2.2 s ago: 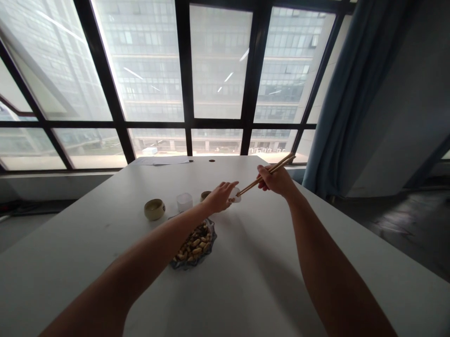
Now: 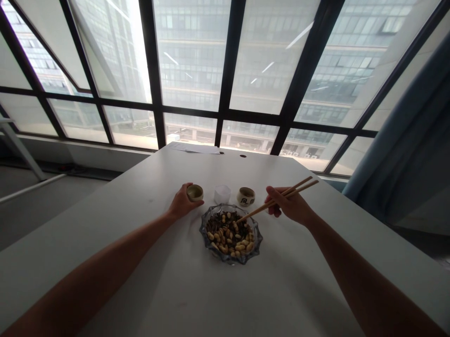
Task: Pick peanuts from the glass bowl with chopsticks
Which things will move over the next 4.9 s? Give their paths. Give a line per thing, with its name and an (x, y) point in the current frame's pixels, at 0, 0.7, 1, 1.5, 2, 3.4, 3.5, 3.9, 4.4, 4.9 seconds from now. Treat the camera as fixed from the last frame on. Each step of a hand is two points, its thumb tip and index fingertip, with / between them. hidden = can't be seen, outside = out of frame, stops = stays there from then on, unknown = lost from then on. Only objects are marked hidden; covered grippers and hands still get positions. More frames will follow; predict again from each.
pair of wooden chopsticks: (276, 200) (277, 202) (275, 202) (277, 201) (282, 199) (307, 188) (305, 189) (292, 191) (274, 202) (261, 209)
left hand: (202, 201)/(193, 184) (205, 202)/(200, 184) (206, 202)/(196, 184) (205, 199)/(193, 184) (227, 198)/(223, 181) (245, 204)/(254, 181) (245, 204)/(254, 182) (246, 203)/(250, 180) (237, 190)/(236, 177) (202, 194)/(193, 182)
right hand: (265, 187)/(266, 204) (265, 188)/(266, 205) (265, 188)/(266, 205) (266, 188)/(267, 204) (272, 185)/(272, 202) (298, 175)/(290, 188) (296, 176)/(289, 189) (283, 180)/(279, 193) (262, 193)/(263, 206) (252, 199)/(251, 212)

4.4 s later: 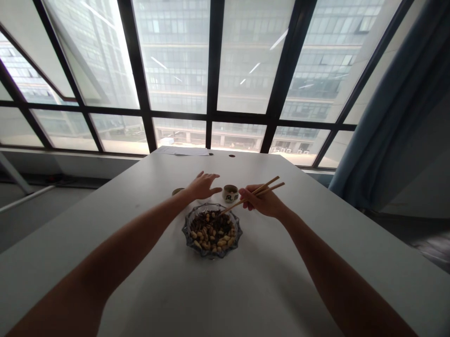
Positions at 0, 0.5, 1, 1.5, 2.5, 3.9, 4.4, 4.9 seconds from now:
pair of wooden chopsticks: (250, 198) (238, 205) (238, 205) (245, 196) (243, 199) (244, 211) (248, 220) (255, 190)
left hand: (221, 189)/(220, 177) (187, 195)/(179, 184) (190, 200)/(179, 186) (188, 203)/(180, 186) (190, 204)/(182, 186) (187, 196)/(177, 188) (185, 195)/(174, 185) (208, 194)/(204, 183)
right hand: (237, 190)/(241, 202) (228, 196)/(231, 208) (224, 198)/(229, 210) (238, 182)/(238, 197) (234, 187)/(237, 200) (221, 208)/(230, 219) (218, 215)/(229, 227) (242, 181)/(247, 192)

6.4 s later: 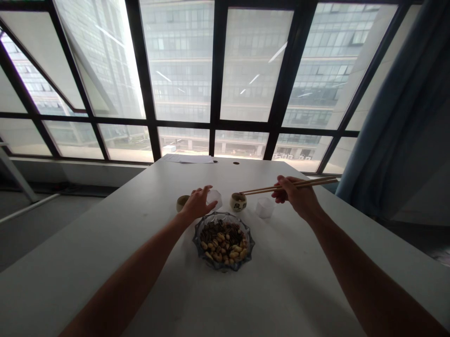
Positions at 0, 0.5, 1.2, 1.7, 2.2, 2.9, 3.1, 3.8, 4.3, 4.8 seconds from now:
pair of wooden chopsticks: (288, 187) (248, 210) (254, 211) (262, 221) (261, 223) (257, 223) (258, 223) (263, 223) (265, 257) (268, 225)
left hand: (216, 202)/(213, 188) (219, 208)/(217, 190) (202, 196)/(197, 188) (193, 209)/(183, 196) (190, 211)/(186, 194) (194, 213)/(186, 195) (194, 213)/(186, 195) (194, 214)/(187, 196) (192, 212)/(183, 195) (192, 210)/(181, 196)
right hand: (276, 174)/(275, 186) (237, 205)/(238, 211) (240, 203)/(242, 215) (260, 208)/(257, 219) (258, 208)/(257, 220) (257, 209)/(256, 220) (256, 211)/(255, 221) (260, 210)/(256, 221) (250, 253)/(244, 250) (267, 214)/(258, 223)

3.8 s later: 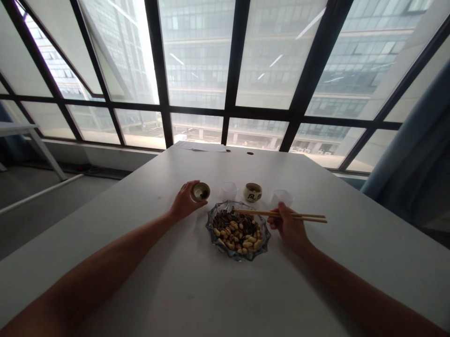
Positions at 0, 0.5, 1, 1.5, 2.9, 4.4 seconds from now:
pair of wooden chopsticks: (280, 215) (284, 250) (286, 218) (284, 214) (287, 213) (276, 214)
left hand: (206, 201)/(199, 182) (204, 198)/(196, 181) (203, 196)/(193, 182) (202, 193)/(191, 180) (233, 192)/(230, 176) (206, 199)/(194, 185)
right hand: (278, 202)/(272, 212) (266, 244)/(259, 240) (286, 206)/(274, 215) (289, 201)/(276, 211) (287, 200)/(272, 210) (272, 202)/(267, 213)

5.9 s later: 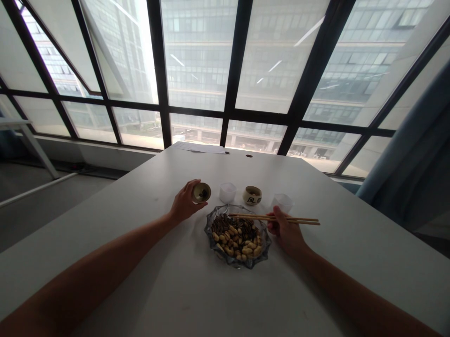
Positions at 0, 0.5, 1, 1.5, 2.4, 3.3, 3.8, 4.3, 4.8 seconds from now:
pair of wooden chopsticks: (275, 219) (277, 220) (284, 243) (282, 223) (274, 219) (275, 219) (278, 218) (276, 219) (283, 220)
left hand: (206, 202)/(201, 181) (206, 201)/(199, 180) (206, 207)/(201, 185) (206, 203)/(199, 185) (205, 200)/(195, 185) (208, 197)/(201, 180) (210, 208)/(214, 192) (231, 193)/(226, 177) (225, 196)/(235, 177)
right hand: (274, 206)/(268, 216) (275, 208)/(268, 218) (265, 233)/(262, 234) (281, 209)/(269, 219) (278, 207)/(268, 218) (278, 206)/(268, 218) (284, 205)/(272, 215) (282, 205)/(271, 217) (288, 207)/(274, 217)

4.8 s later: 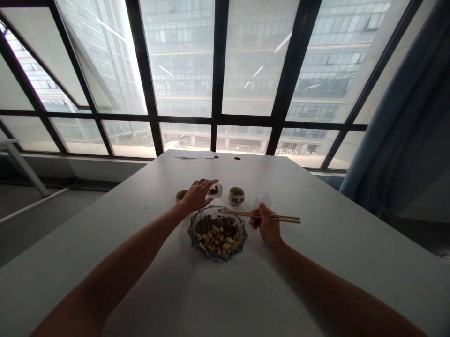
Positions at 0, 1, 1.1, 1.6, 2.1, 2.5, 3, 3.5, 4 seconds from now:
pair of wooden chopsticks: (259, 215) (260, 203) (262, 205) (251, 207) (242, 216) (252, 209) (256, 207) (253, 209) (251, 211)
left hand: (211, 198)/(219, 181) (217, 198)/(215, 183) (215, 196)/(212, 182) (187, 194)/(181, 187) (194, 204)/(182, 189) stops
right hand: (261, 203)/(253, 214) (252, 189)/(251, 206) (249, 191)/(252, 211) (239, 197)/(242, 212) (231, 204)/(235, 220) (244, 194)/(244, 212) (249, 192)/(245, 209) unknown

